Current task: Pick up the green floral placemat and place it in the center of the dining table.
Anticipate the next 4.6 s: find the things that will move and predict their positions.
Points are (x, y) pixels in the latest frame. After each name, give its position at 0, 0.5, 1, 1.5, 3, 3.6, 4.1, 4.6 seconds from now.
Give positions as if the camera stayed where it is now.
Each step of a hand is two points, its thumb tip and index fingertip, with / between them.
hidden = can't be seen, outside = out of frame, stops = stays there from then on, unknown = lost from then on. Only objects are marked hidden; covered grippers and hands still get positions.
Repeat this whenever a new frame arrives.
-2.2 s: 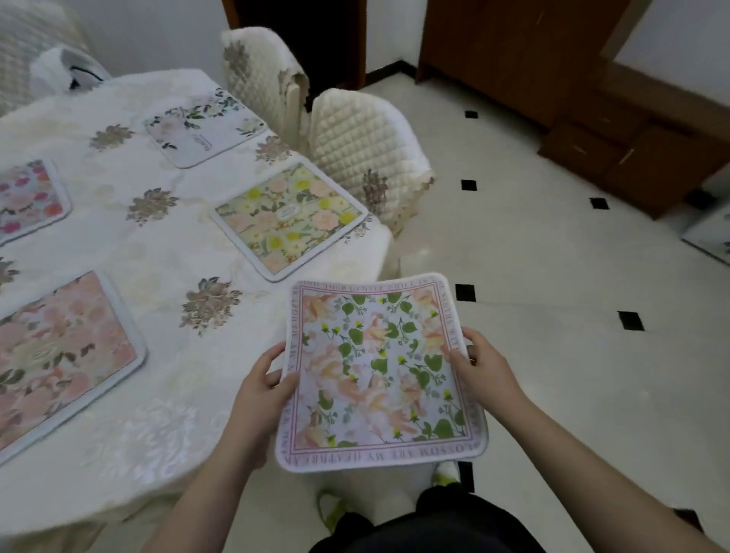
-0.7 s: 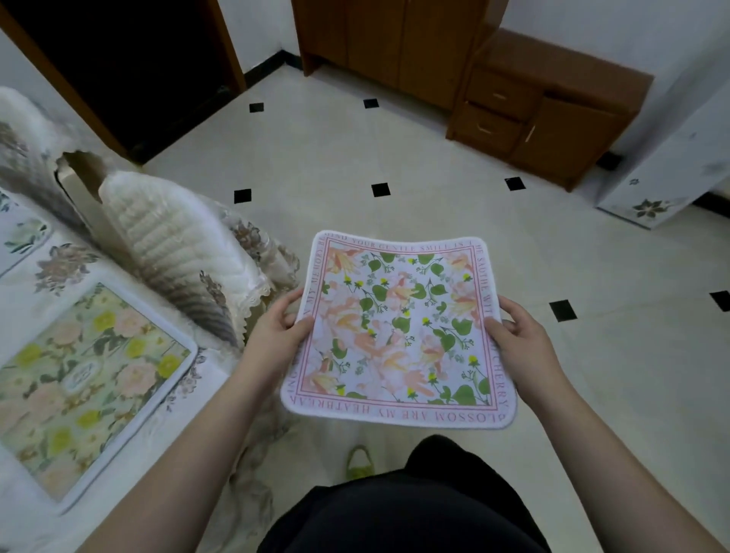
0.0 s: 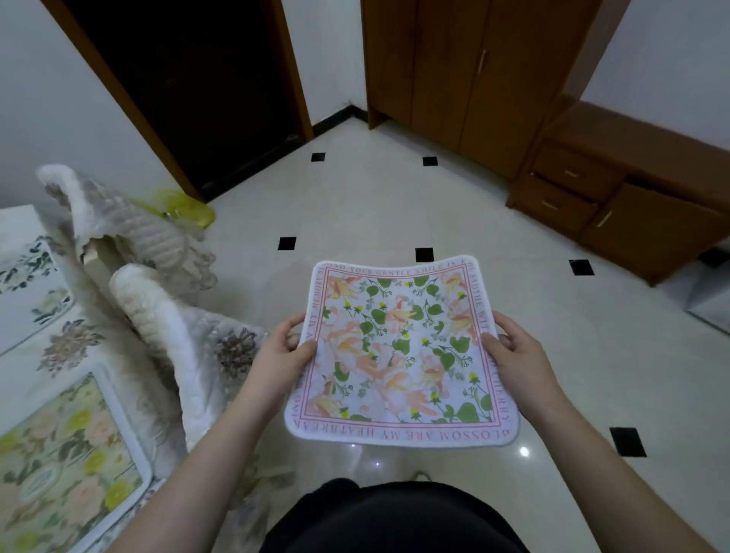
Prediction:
pink-bordered floral placemat with green leaves: (399, 347) (354, 265) (326, 184) (328, 123) (172, 78) (130, 76) (61, 92) (12, 107)
left hand: (315, 342)/(312, 317) (286, 267)/(283, 260) (265, 193)/(263, 182) (272, 137)/(269, 129) (131, 98)/(124, 95) (90, 95)/(83, 93) (27, 118)/(21, 118) outside
right hand: (484, 336)/(474, 312) (416, 240)/(407, 223) (377, 159)/(369, 149) (368, 98)/(361, 90) (198, 52)/(189, 47) (149, 53)/(142, 52) (72, 65)/(65, 65) (21, 82)/(14, 83)

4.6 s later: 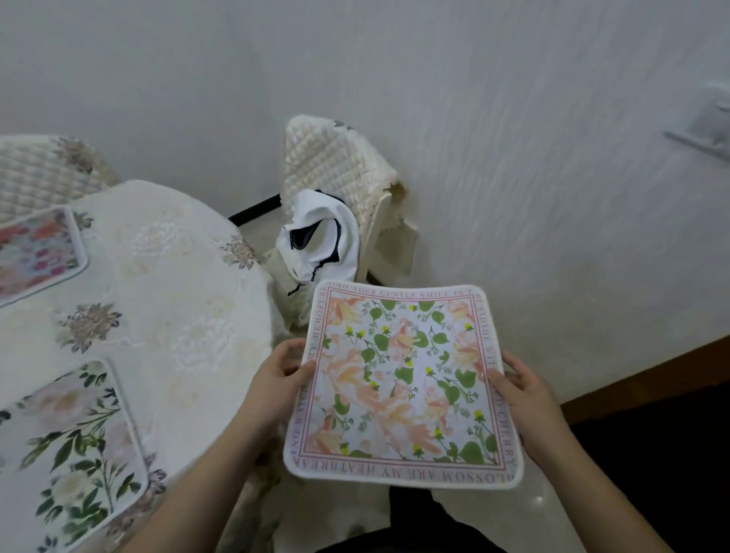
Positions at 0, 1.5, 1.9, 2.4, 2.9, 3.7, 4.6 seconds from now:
pink-bordered floral placemat with green leaves: (401, 379) (215, 286) (196, 282) (174, 271) (171, 275) stops
left hand: (315, 356)/(316, 345) (134, 314)/(126, 307) (121, 307)/(116, 306) (103, 297)/(99, 297) (98, 309)/(93, 309) (96, 313)/(91, 314) (134, 302)/(113, 301)
right hand: (483, 367)/(481, 350) (265, 248)/(263, 241) (248, 244)/(244, 240) (218, 237)/(216, 237) (216, 241)/(219, 243) (213, 243)/(228, 243) (178, 236)/(174, 226)

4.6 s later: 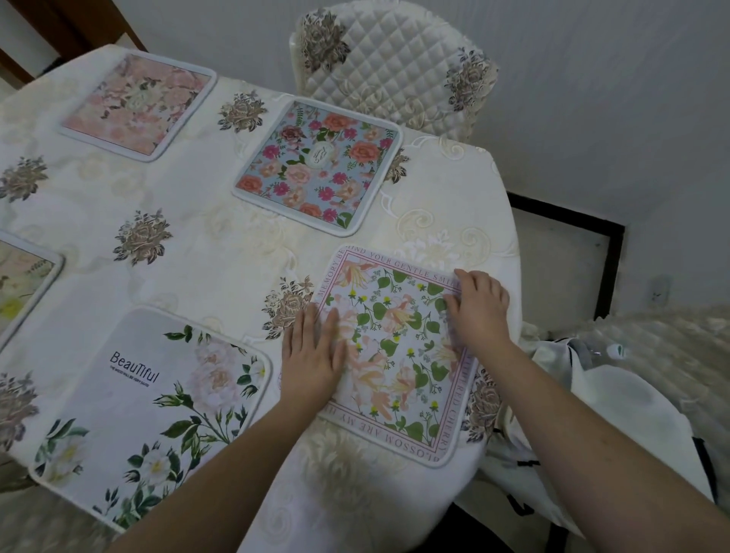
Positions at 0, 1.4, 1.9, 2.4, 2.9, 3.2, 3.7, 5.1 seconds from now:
left hand: (338, 340)/(329, 309) (349, 299)/(346, 273) (347, 290)/(343, 259) (354, 292)/(343, 260) (352, 323)/(336, 282) (344, 339)/(329, 297) (328, 360)/(312, 318) (347, 361)/(338, 327)
right hand: (448, 295)/(459, 273) (352, 284)/(352, 258) (348, 280)/(351, 251) (369, 293)/(381, 260) (418, 307)/(429, 274) (437, 315)/(452, 282) (456, 323)/(473, 292) (417, 362)/(423, 328)

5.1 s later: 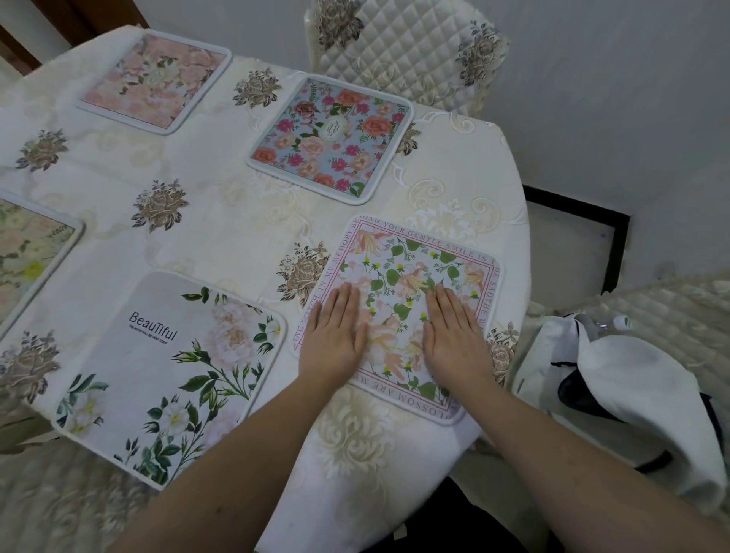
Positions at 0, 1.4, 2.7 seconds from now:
left hand: (361, 320)/(352, 288) (344, 332)/(335, 294) (356, 403)/(366, 364)
right hand: (429, 321)/(435, 290) (405, 368)/(419, 332) (415, 423)/(423, 383)

